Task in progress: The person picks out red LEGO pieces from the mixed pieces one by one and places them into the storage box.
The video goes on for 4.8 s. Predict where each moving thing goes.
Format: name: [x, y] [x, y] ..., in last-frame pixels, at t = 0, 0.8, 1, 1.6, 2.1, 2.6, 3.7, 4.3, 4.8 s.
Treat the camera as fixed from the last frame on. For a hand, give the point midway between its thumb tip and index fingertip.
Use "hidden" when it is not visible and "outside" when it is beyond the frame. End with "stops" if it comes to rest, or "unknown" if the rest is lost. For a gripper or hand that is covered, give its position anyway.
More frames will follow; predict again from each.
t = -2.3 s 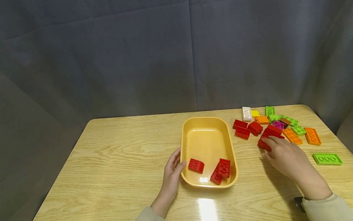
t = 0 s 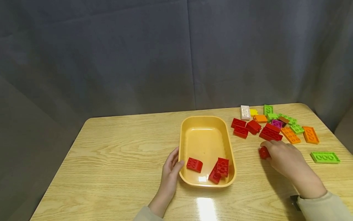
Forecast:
red square LEGO brick: [265, 152] [248, 140] [245, 137] [246, 131] [234, 133] [221, 143] [220, 148] [211, 152] [211, 152]
right hand: [261, 150] [243, 138] [242, 134] [239, 129] [229, 132] [217, 141] [215, 147] [217, 145] [219, 141]

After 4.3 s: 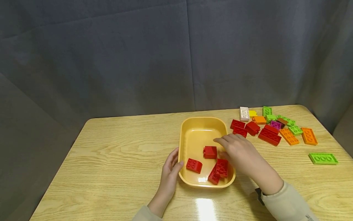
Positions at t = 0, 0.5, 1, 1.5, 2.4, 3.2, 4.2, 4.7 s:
right hand: [215, 145] [218, 142] [228, 135] [239, 132] [253, 131] [262, 134] [262, 136] [261, 137]

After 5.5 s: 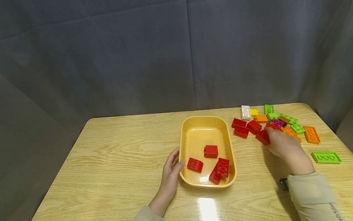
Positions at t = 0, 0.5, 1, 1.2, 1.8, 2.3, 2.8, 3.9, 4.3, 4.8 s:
long red LEGO brick: [264, 138] [263, 138] [261, 136] [259, 131] [252, 125] [241, 128] [233, 131] [218, 144] [215, 146] [211, 151]
right hand: [261, 137] [260, 139] [257, 136] [255, 133] [249, 126] [239, 128] [230, 129] [215, 142] [214, 145] [210, 149]

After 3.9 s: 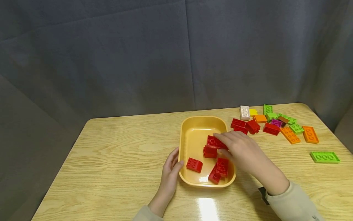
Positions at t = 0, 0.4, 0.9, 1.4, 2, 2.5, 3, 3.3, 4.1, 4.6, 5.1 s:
long red LEGO brick: [217, 144] [215, 146] [210, 151] [209, 156] [209, 157] [210, 159] stops
right hand: [215, 142] [213, 145] [209, 149] [209, 153] [208, 154] [208, 155] [207, 154] [208, 153] [211, 149] [217, 138] [227, 128]

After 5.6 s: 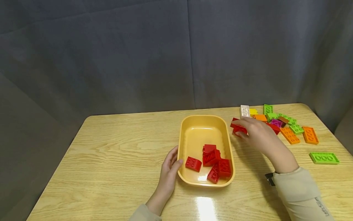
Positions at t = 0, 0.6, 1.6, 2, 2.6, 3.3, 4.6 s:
red curved LEGO brick: [239, 131] [239, 131] [237, 133] [238, 136] [242, 142] [244, 142] [236, 137]
right hand: [232, 128] [233, 131] [231, 136] [232, 135] [237, 141] [242, 144] [229, 136]

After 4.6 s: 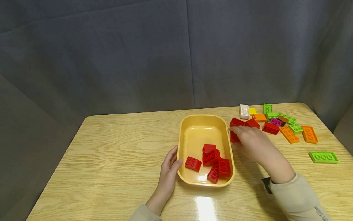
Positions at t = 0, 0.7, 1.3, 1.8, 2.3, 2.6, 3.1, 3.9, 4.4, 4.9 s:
red curved LEGO brick: [236, 136] [234, 133] [227, 135] [218, 141] [211, 147] [210, 148] [206, 149] [192, 147] stops
right hand: [229, 135] [227, 132] [220, 134] [212, 140] [207, 144] [206, 145] [203, 146] [204, 148] [206, 146] [214, 138]

